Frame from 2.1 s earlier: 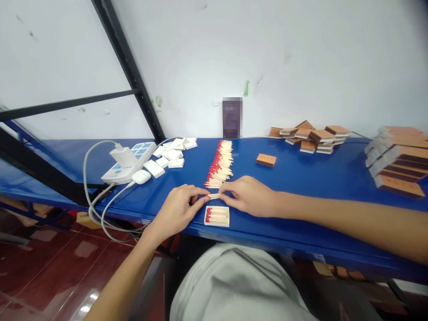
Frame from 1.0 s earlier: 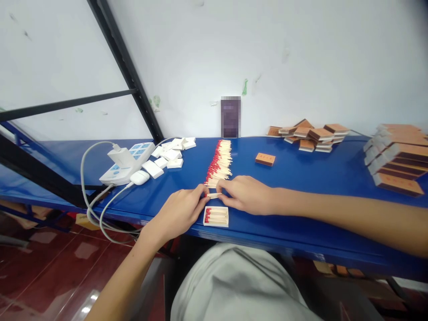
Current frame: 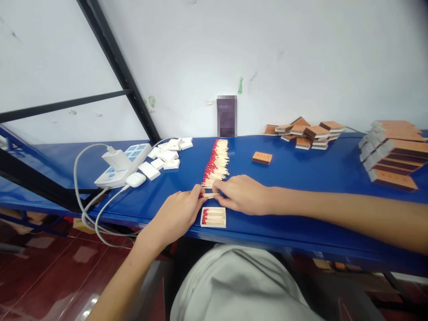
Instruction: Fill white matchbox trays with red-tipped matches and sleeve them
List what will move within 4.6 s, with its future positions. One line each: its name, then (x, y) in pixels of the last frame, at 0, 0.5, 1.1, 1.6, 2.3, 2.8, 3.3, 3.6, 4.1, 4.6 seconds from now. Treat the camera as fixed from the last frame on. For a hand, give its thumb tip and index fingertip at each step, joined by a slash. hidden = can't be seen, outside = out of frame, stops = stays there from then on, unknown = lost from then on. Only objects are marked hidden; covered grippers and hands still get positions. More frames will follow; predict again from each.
white matchbox tray with matches: (213, 217) (213, 217) (213, 217) (214, 218) (214, 217) (217, 223) (215, 224) (216, 228) (218, 215) (215, 214)
small bunch of red-tipped matches: (210, 195) (211, 194) (213, 211) (214, 215) (214, 216) (216, 221) hidden hidden hidden hidden
single red-tipped match: hidden hidden (210, 195) (210, 195) (210, 195) (210, 195) (210, 195) (210, 202) (221, 199) hidden
left hand: (205, 198)/(202, 201) (204, 199)/(202, 200) (206, 212)/(208, 217) (209, 227)/(207, 212) (213, 227)/(213, 211) (212, 230)/(214, 214) (211, 235)/(213, 215) (211, 241)/(215, 221) (214, 226)/(203, 215) (214, 223)/(198, 215)
right hand: (217, 197)/(221, 197) (218, 197)/(222, 198) (223, 218)/(228, 220) (225, 218)/(228, 219) (226, 220)/(236, 225) (223, 222)/(237, 225) (221, 204)/(208, 198) (219, 208)/(211, 204) (227, 198)/(229, 199) (218, 211)/(221, 214)

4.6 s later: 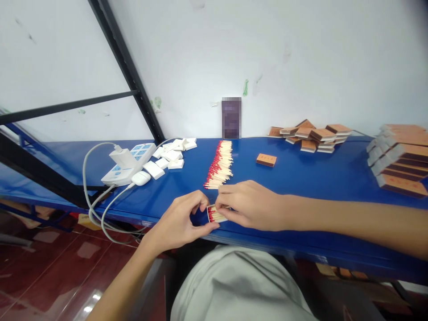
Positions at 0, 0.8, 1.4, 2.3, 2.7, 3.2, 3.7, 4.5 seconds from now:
left hand: (217, 223)/(201, 215) (218, 224)/(211, 213) (218, 220)/(215, 210) (216, 220)/(215, 216) (216, 220)/(212, 211) (196, 199)/(213, 194) (174, 206)/(196, 193) (162, 212)/(168, 200)
right hand: (221, 211)/(224, 214) (220, 211)/(220, 214) (218, 205)/(218, 205) (224, 219)/(225, 209) (222, 205)/(219, 195) (228, 196)/(216, 196) stops

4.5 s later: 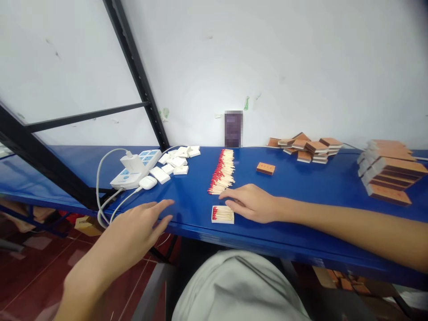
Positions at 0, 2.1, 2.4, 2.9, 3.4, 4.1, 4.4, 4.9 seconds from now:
left hand: (170, 214)/(175, 203) (176, 239)/(175, 233) (178, 247)/(176, 243) (211, 268)/(194, 292) (204, 196)/(208, 195) (199, 198)/(208, 193) stops

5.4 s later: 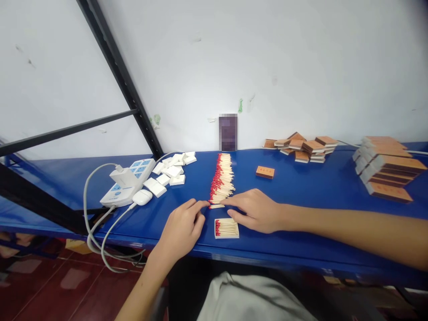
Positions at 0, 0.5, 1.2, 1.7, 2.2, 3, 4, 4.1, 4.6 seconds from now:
left hand: (200, 211)/(211, 204) (201, 210)/(209, 201) (202, 211)/(210, 203) (201, 212)/(211, 204) (201, 212)/(211, 205) (200, 211)/(208, 209) (203, 210)/(211, 204) (205, 210)/(212, 204) (212, 213)/(214, 210)

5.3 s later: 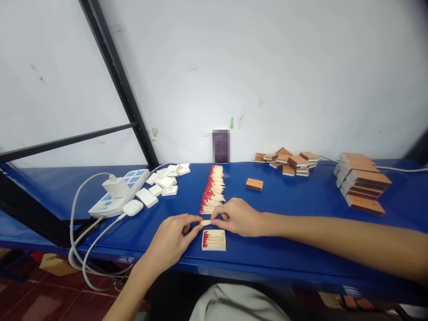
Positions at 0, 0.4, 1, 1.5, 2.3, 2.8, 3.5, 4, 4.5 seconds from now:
small bunch of red-tipped matches: (206, 222) (206, 221) (206, 222) (206, 222) (208, 219) (208, 219) (213, 234) hidden hidden
orange matchbox sleeve: (254, 184) (254, 184) (254, 184) (254, 184) (254, 184) (254, 184) (254, 184) (254, 191) (254, 198)
left hand: (201, 224)/(204, 221) (202, 223)/(204, 220) (201, 224)/(205, 226) (200, 224)/(200, 227) (202, 222)/(201, 224) (201, 223)/(201, 224) (205, 237)/(204, 244) (209, 244)/(209, 226) (210, 245)/(212, 228)
right hand: (214, 223)/(212, 223) (214, 222)/(210, 223) (214, 222)/(211, 224) (215, 222)/(213, 225) (218, 219)/(220, 221) (216, 218)/(221, 220) (227, 238)/(234, 243) (240, 190)/(246, 189) (255, 200)/(259, 197)

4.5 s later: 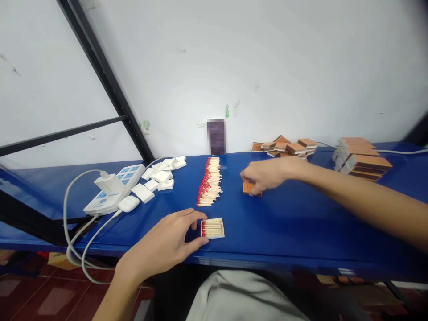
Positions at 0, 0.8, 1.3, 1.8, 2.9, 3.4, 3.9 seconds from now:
orange matchbox sleeve: (251, 188) (233, 219) (224, 228) (340, 189) hidden hidden hidden
empty white matchbox tray: (165, 185) (165, 185) (165, 185) (168, 184) (182, 224) (195, 222) (197, 218)
orange matchbox sleeve: hidden hidden hidden hidden hidden (296, 149) (287, 197)
left hand: (207, 237)/(209, 221) (217, 238)/(213, 228) (225, 243)/(213, 232) (165, 198)/(166, 186) (184, 229)/(187, 215) (194, 232)/(201, 219) (196, 224)/(202, 214)
right hand: (252, 190)/(256, 188) (235, 233)/(232, 221) (227, 242)/(224, 231) (344, 197)/(333, 188) (311, 164)/(305, 157) (294, 151)/(295, 154) (357, 195)/(337, 177)

